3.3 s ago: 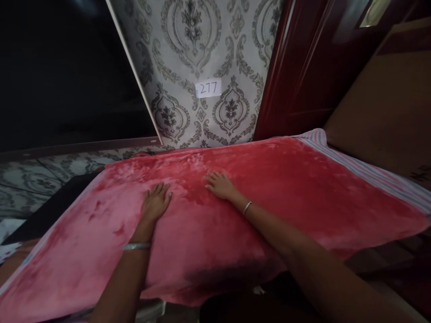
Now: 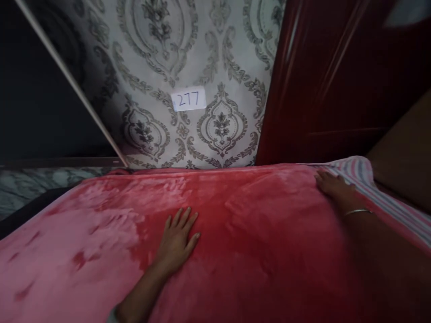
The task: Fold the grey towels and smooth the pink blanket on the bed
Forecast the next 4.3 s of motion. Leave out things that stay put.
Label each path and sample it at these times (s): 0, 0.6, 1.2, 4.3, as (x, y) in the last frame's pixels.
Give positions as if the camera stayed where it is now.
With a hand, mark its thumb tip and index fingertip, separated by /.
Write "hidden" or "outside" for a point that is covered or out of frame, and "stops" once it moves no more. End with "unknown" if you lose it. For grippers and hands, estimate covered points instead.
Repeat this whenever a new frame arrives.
left hand: (194, 233)/(196, 215) (175, 223)/(173, 209) (179, 224)/(176, 210) (113, 236)/(115, 219)
right hand: (312, 171)/(314, 170) (201, 210)/(197, 198) (255, 184)/(256, 177) (202, 207)/(204, 195)

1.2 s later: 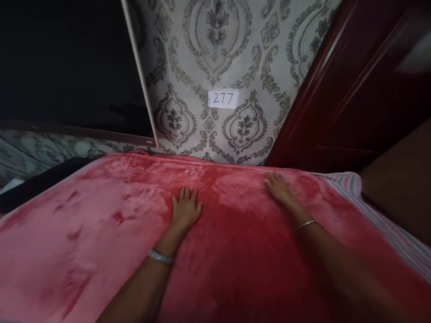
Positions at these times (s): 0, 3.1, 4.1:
left hand: (200, 202)/(195, 191) (146, 203)/(146, 189) (188, 221)/(191, 205)
right hand: (265, 180)/(266, 174) (222, 190)/(221, 182) outside

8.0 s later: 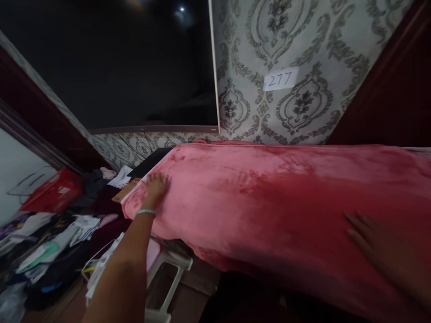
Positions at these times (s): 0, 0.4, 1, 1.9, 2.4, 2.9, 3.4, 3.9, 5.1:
pink plush blanket: (276, 206) (276, 206) (276, 206) (276, 206) (276, 206) (276, 206) (276, 206) (276, 206) (294, 204)
left hand: (170, 178)/(166, 173) (233, 189)/(234, 178) (213, 177)/(208, 170) (248, 201)/(251, 189) (248, 200)/(249, 189) (248, 199)/(248, 187) (248, 198)/(245, 188) (246, 197)/(245, 195) (256, 190)/(255, 192)

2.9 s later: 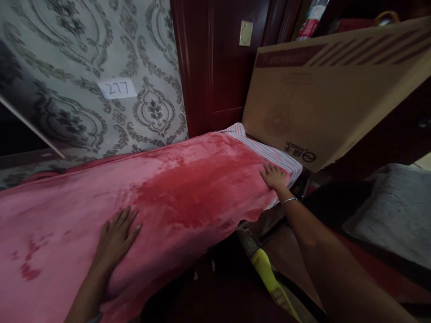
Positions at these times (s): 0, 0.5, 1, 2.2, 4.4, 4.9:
pink plush blanket: (138, 211) (138, 211) (138, 211) (156, 211) (154, 207) (150, 216)
left hand: (135, 226)/(135, 211) (133, 225)/(132, 214) (129, 226)/(133, 222) (141, 210)/(141, 213) (131, 203)/(131, 209) (127, 204)/(128, 208)
right hand: (261, 171)/(264, 164) (260, 170)/(263, 164) (260, 172)/(263, 166) (260, 159)/(263, 163) (267, 152)/(269, 146) unknown

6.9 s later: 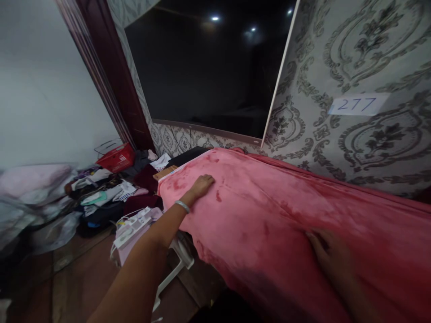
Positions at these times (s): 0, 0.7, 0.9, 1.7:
left hand: (210, 184)/(215, 184) (190, 173)/(190, 170) (189, 171)/(190, 168) (188, 164)/(189, 163)

